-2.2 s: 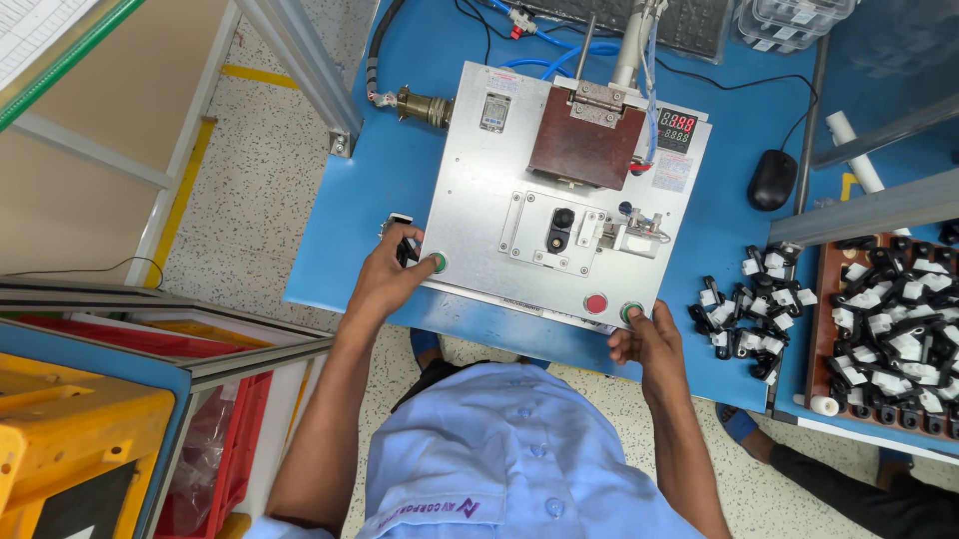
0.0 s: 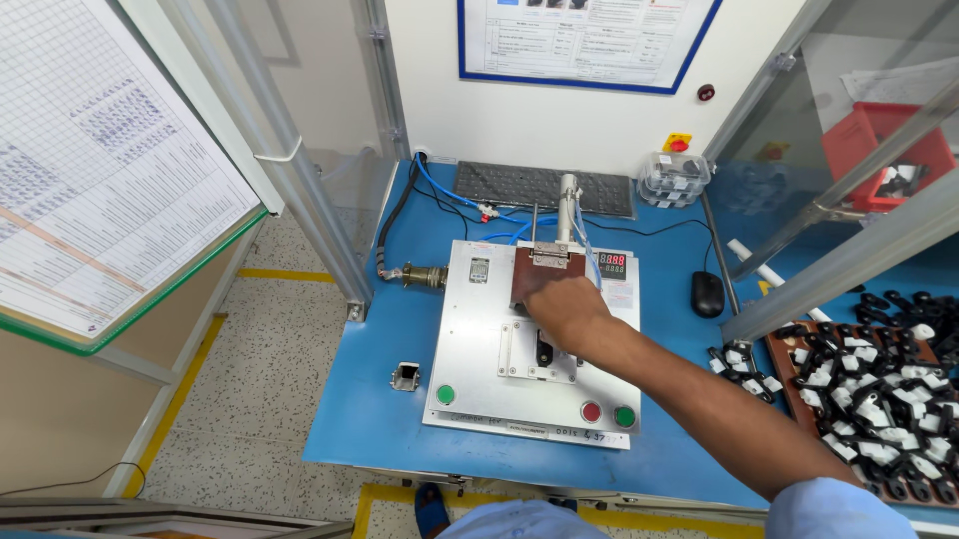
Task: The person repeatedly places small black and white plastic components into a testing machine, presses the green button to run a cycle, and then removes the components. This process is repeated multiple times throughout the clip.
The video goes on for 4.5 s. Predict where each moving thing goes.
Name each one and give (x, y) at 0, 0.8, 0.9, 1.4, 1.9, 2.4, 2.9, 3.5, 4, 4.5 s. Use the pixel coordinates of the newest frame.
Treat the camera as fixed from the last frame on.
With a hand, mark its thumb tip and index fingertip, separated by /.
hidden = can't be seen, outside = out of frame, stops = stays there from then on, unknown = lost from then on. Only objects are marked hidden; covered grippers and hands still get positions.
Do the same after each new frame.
black and white plastic component: (544, 350) (544, 350) (544, 350) (544, 350) (544, 350) (494, 323) (493, 377) (469, 379) (412, 396) hidden
black and white plastic component: hidden (691, 389) (691, 389) (689, 396) (738, 404) (555, 355) (552, 358) (552, 355) (541, 351) (541, 351)
left hand: (191, 468)/(157, 469) (441, 395)/(432, 366) (440, 394)/(431, 365) (444, 389)/(434, 361) (483, 375)/(462, 346) (498, 341)/(482, 318) (498, 394)/(484, 377) (443, 370)/(467, 346) (444, 392)/(426, 376) (446, 390)/(427, 368)
right hand: (552, 329)/(544, 314) (622, 411)/(612, 404) (618, 411)/(610, 407) (685, 397)/(703, 395) (738, 417)/(748, 396) (563, 354)/(559, 332) (557, 353)/(569, 347) (571, 377)/(553, 356) (619, 414)/(630, 393) (619, 418)/(612, 419)

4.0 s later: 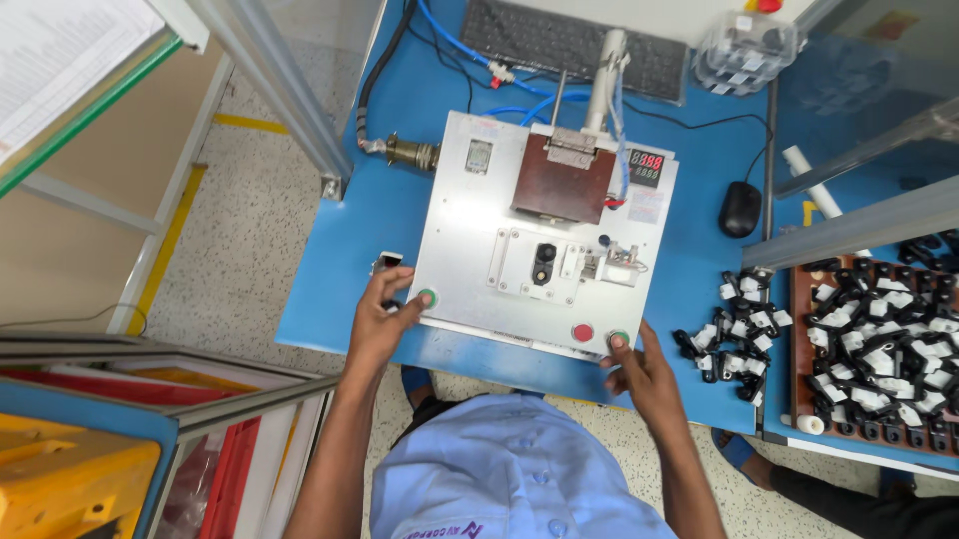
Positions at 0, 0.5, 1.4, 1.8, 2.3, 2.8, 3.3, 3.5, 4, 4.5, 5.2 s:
black and white plastic component: (390, 302) hidden hidden hidden hidden (429, 264) (396, 290) (384, 299) (384, 296) (480, 278) (424, 307)
black and white plastic component: (544, 264) (544, 264) (544, 264) (544, 264) (544, 264) (544, 264) (544, 264) (544, 264) (544, 264) (544, 264) (443, 251)
black and white plastic component: hidden hidden hidden hidden hidden (684, 344) (684, 344) (684, 344) (688, 330) (697, 276) (552, 264)
left hand: (425, 300)/(406, 281) (428, 298)/(409, 271) (540, 247)/(543, 246) (533, 237)/(538, 217) (538, 220)/(551, 210) (469, 279)/(441, 264) (417, 305)/(407, 281) (420, 301)/(410, 278) (428, 303)/(416, 275) (516, 277)/(502, 253) (441, 260)/(436, 226)
right hand: (615, 337)/(631, 314) (614, 337)/(605, 335) (590, 340)/(600, 330) (593, 345)/(605, 331) (593, 346)/(608, 331) (605, 341)/(608, 338) (618, 334)/(606, 326) (617, 332)/(606, 327) (688, 332)/(700, 319) (694, 294)/(704, 265) (554, 261)/(574, 237)

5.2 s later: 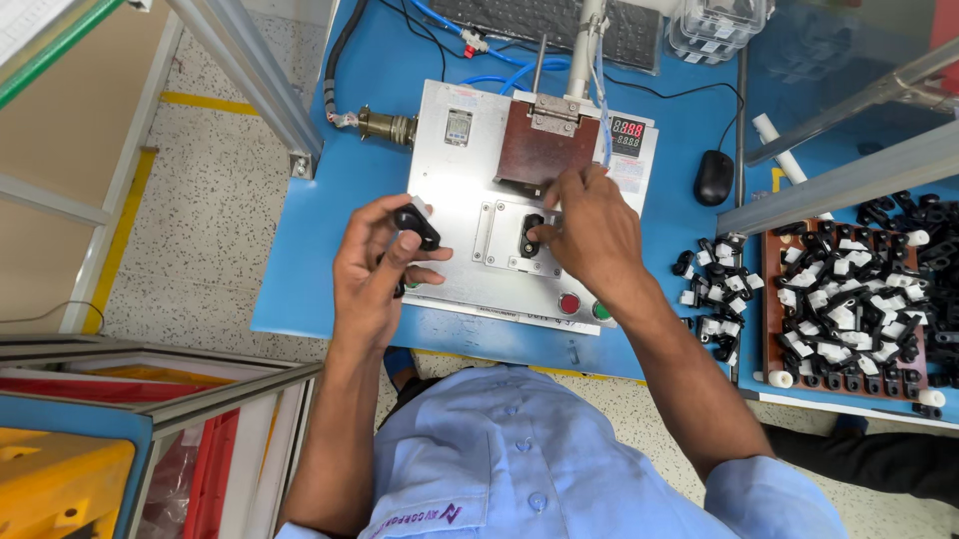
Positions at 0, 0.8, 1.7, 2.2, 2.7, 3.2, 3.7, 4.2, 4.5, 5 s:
black and white plastic component: (399, 284) (449, 304) (328, 331) hidden hidden hidden hidden hidden hidden hidden
black and white plastic component: (417, 225) (506, 264) (358, 281) hidden hidden hidden hidden hidden hidden hidden
black and white plastic component: hidden hidden hidden hidden hidden hidden (697, 252) (688, 249) (686, 273) (656, 319)
left hand: (414, 233)/(408, 198) (502, 295)/(478, 234) (301, 282)/(342, 254) unknown
right hand: (533, 232)/(552, 207) (539, 231)/(555, 225) (534, 236)/(553, 232) (595, 256)/(595, 244) (616, 309)/(645, 280) (604, 303)/(595, 296) (601, 301)/(592, 295) (661, 258)/(694, 250) (675, 277)/(684, 265) (652, 312)/(652, 302)

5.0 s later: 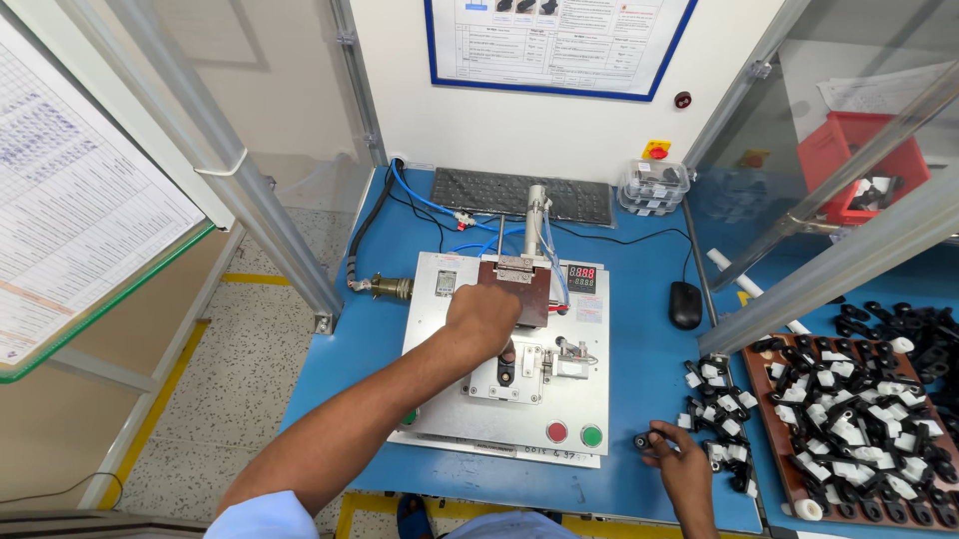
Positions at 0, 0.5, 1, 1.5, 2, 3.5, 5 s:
black and white plastic component: (506, 365) (506, 365) (506, 365) (506, 365) (506, 365) (436, 372) (371, 405)
black and white plastic component: (647, 442) (633, 441) (613, 428) (617, 425) (680, 405) (505, 365) (498, 370)
left hand: (506, 357)/(494, 332) (503, 360)/(515, 354) (403, 416)/(388, 396) (407, 416)/(393, 403) (433, 401)/(415, 378) (428, 393)/(419, 365) (403, 399)/(390, 374)
right hand: (648, 435)/(648, 425) (636, 440)/(630, 425) (592, 429)/(605, 416) (583, 437)/(603, 404) (673, 410)/(674, 386) (509, 369)/(513, 363) (582, 427)/(576, 423)

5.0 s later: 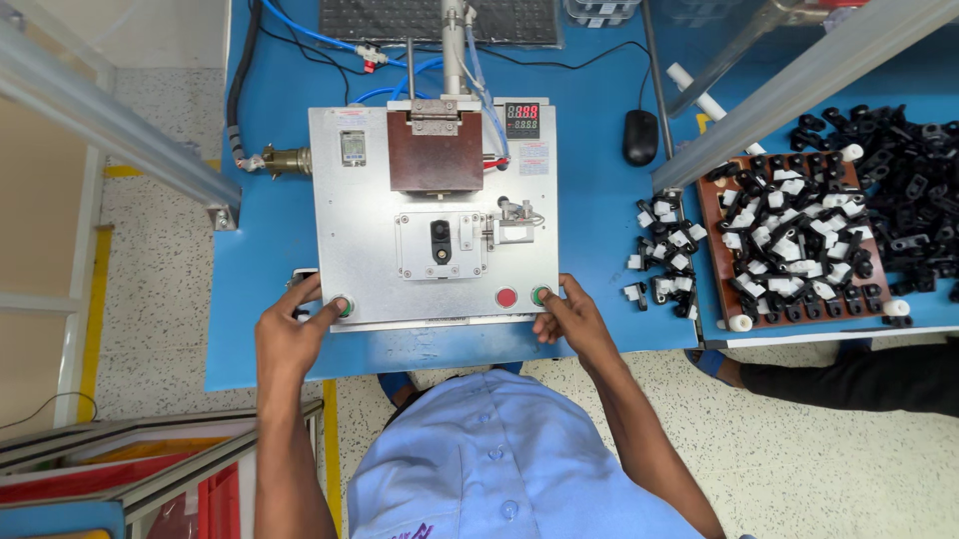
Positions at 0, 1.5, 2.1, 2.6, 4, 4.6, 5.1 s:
black and white plastic component: (307, 310) hidden (320, 301) (325, 315) (323, 264) (379, 308) (383, 314)
black and white plastic component: (441, 241) (441, 241) (441, 241) (441, 241) (346, 231) (409, 287) (411, 285)
black and white plastic component: hidden (637, 253) (574, 303) (572, 295) (444, 247) stops
left hand: (341, 298)/(320, 273) (442, 235)/(432, 197) (358, 296)/(327, 284) (354, 313)/(334, 295) (336, 242)/(323, 217) (402, 315)/(375, 295) (404, 318)/(370, 295)
right hand: (543, 291)/(538, 287) (652, 246)/(643, 236) (570, 288)/(569, 275) (548, 301)/(559, 283) (449, 243)/(445, 218) (460, 237)/(469, 232) (462, 238)/(471, 233)

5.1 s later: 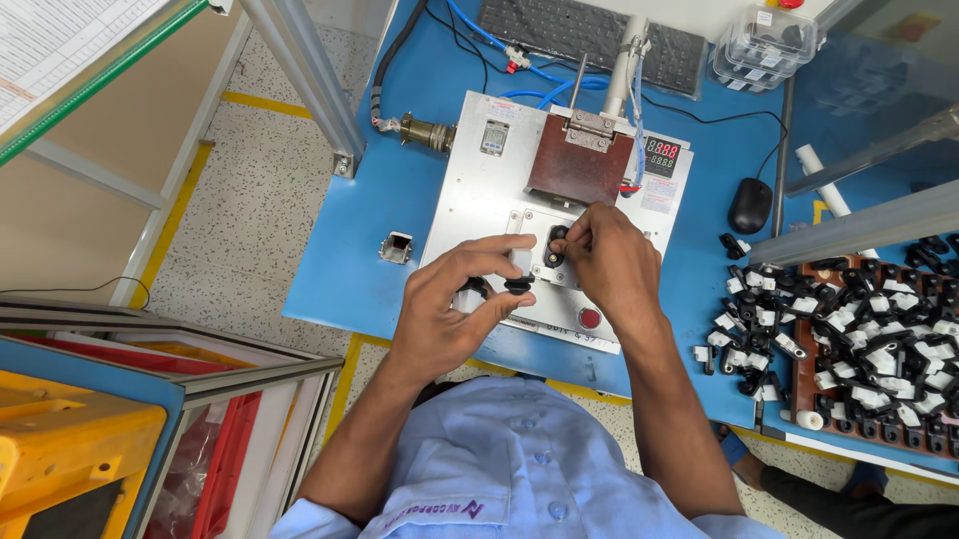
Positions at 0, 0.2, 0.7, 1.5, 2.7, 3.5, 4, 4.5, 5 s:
black and white plastic component: (472, 290) (464, 292) (431, 292) (403, 265) hidden hidden (388, 277) (388, 268) (395, 267)
black and white plastic component: (520, 271) (513, 268) (456, 265) (399, 267) hidden hidden (387, 277) (387, 270) (390, 268)
black and white plastic component: (734, 246) (734, 246) (734, 246) (734, 246) (720, 254) (653, 311) (639, 332) (639, 323) (641, 324)
left hand: (524, 300)/(508, 269) (522, 297)/(494, 257) (429, 255)/(463, 231) (433, 280)/(417, 256) (536, 230)/(527, 213) (547, 234)/(534, 221) (435, 282)/(407, 266) (428, 285)/(410, 267) (432, 276)/(418, 253)
right hand: (569, 241)/(580, 239) (560, 243)/(572, 240) (616, 299)/(617, 278) (619, 327)/(609, 324) (715, 259)/(720, 246) (659, 301)/(655, 290) (624, 320)/(627, 311) (608, 325)/(621, 313) (608, 321)/(624, 302)

